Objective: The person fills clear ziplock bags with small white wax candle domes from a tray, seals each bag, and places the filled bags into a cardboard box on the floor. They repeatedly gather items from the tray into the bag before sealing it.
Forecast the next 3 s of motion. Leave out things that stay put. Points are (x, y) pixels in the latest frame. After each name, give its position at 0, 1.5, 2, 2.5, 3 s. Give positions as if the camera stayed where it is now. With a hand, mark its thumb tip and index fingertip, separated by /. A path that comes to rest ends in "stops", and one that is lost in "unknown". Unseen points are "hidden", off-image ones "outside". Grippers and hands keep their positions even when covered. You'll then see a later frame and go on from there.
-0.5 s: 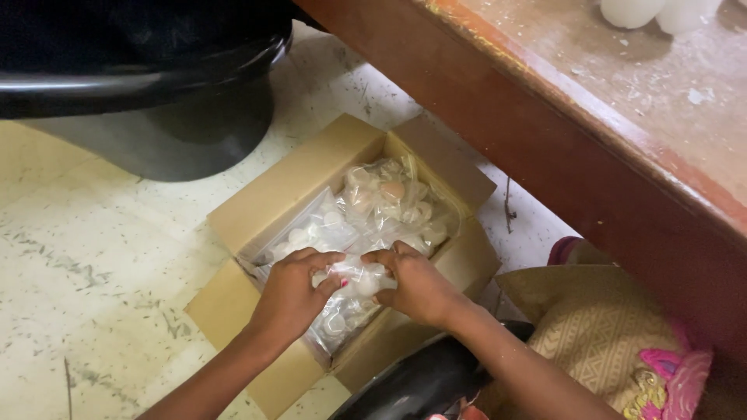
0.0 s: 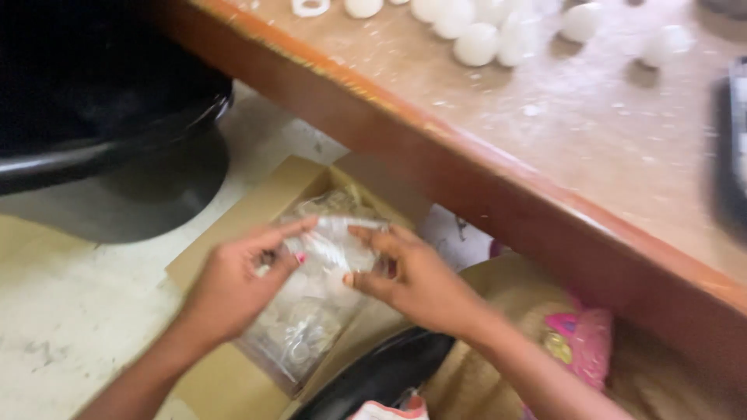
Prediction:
clear ziplock bag of white wax domes: (329, 259) (432, 250) (354, 257) (305, 275) (302, 300)
left hand: (303, 262)/(313, 223) (397, 238)/(408, 212) (323, 283)/(336, 236) (291, 299)/(291, 248) (273, 306)/(273, 299)
right hand: (353, 284)/(351, 232) (465, 250)/(448, 216) (374, 269)/(362, 232) (331, 305)/(324, 248) (321, 292)/(329, 288)

